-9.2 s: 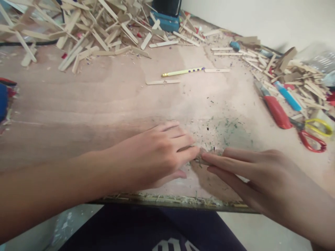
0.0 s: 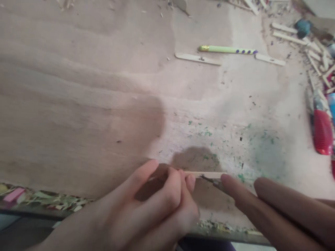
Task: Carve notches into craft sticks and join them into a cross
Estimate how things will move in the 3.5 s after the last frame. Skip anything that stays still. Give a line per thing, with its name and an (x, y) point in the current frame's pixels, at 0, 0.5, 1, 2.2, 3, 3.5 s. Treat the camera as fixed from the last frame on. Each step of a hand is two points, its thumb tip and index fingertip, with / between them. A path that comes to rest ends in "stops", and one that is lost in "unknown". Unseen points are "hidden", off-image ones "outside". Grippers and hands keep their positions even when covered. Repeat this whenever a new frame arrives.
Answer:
wooden craft stick: (195, 174) (194, 174) (195, 176) (195, 175) (197, 175) (208, 179)
olive-handled craft knife: hidden hidden (241, 193) (239, 191) (248, 178) (259, 172)
left hand: (178, 225)/(185, 191) (180, 225)/(195, 197) (180, 218)/(192, 188) (178, 220)/(189, 196) (181, 219)/(192, 186) (194, 194)/(194, 182)

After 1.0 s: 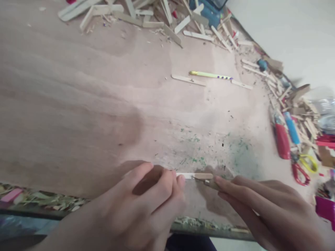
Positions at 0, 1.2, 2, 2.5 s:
wooden craft stick: (185, 176) (185, 175) (187, 176) (196, 177)
olive-handled craft knife: (222, 189) (219, 185) (226, 175) (235, 171)
left hand: (172, 214)/(183, 187) (170, 216)/(180, 195) (173, 216)/(183, 185) (185, 189)/(184, 181)
right hand: (238, 197)/(213, 182) (228, 193)/(213, 201) (220, 177)/(207, 177) (230, 177)/(217, 168)

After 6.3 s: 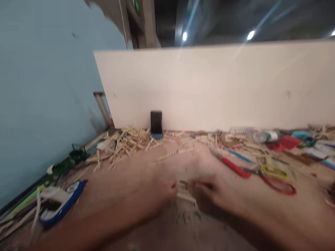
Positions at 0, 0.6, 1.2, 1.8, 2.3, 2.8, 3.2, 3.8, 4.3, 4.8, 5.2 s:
olive-handled craft knife: (199, 187) (198, 193) (195, 190) (192, 191) (191, 192) (194, 191) (191, 191) (193, 187) (191, 192) (190, 192) (193, 195)
right hand: (190, 186)/(189, 187) (192, 192)/(186, 195) (191, 192)/(186, 192) (191, 194)/(184, 191) (192, 193)/(185, 193) (189, 193)/(186, 196) (189, 194)/(183, 192) (191, 188)/(186, 189) (190, 192)/(185, 192) (190, 193)/(183, 192) (198, 203)/(185, 193)

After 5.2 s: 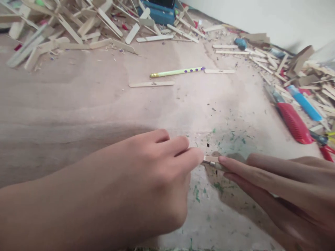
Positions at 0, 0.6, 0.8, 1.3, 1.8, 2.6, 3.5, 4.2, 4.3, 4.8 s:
wooden craft stick: (204, 158) (199, 159) (198, 159) (199, 157) (198, 156) (199, 160) (199, 160) (194, 159) stops
olive-handled craft knife: (236, 173) (237, 176) (235, 174) (233, 170) (240, 171) (243, 166) stops
left hand: (173, 178)/(174, 183) (185, 162)/(178, 170) (187, 165)/(176, 174) (180, 161)/(179, 172) (176, 159)/(176, 175) (179, 161)/(186, 163) (169, 162)/(180, 170) (161, 167)/(176, 165) (163, 169)/(174, 165) (173, 169)/(172, 166)
right hand: (241, 188)/(217, 163) (240, 190)/(218, 167) (237, 192)/(217, 167) (252, 183)/(221, 162) (256, 182)/(224, 162) (241, 167)/(220, 157) (233, 169)/(211, 159) (231, 170)/(211, 157) stops

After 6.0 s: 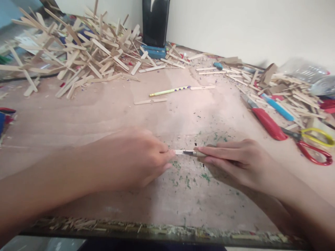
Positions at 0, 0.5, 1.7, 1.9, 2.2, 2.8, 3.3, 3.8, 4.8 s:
olive-handled craft knife: (216, 158) (216, 159) (216, 152) (216, 152) (217, 148) (249, 130) (250, 142) (238, 142) (227, 142)
left hand: (168, 162)/(166, 162) (169, 161)/(167, 162) (164, 146)/(157, 160) (163, 143)/(161, 155) (165, 143)/(170, 150) (175, 149)/(169, 157) (176, 155)/(172, 158) (175, 150)/(171, 153) (175, 150)/(171, 154)
right hand: (206, 159)/(195, 152) (208, 160)/(196, 152) (206, 154)/(197, 145) (207, 154)/(197, 145) (210, 149)/(200, 137) (235, 132)/(237, 135) (222, 136)/(223, 144) (217, 142)/(213, 142) (217, 135)/(208, 148)

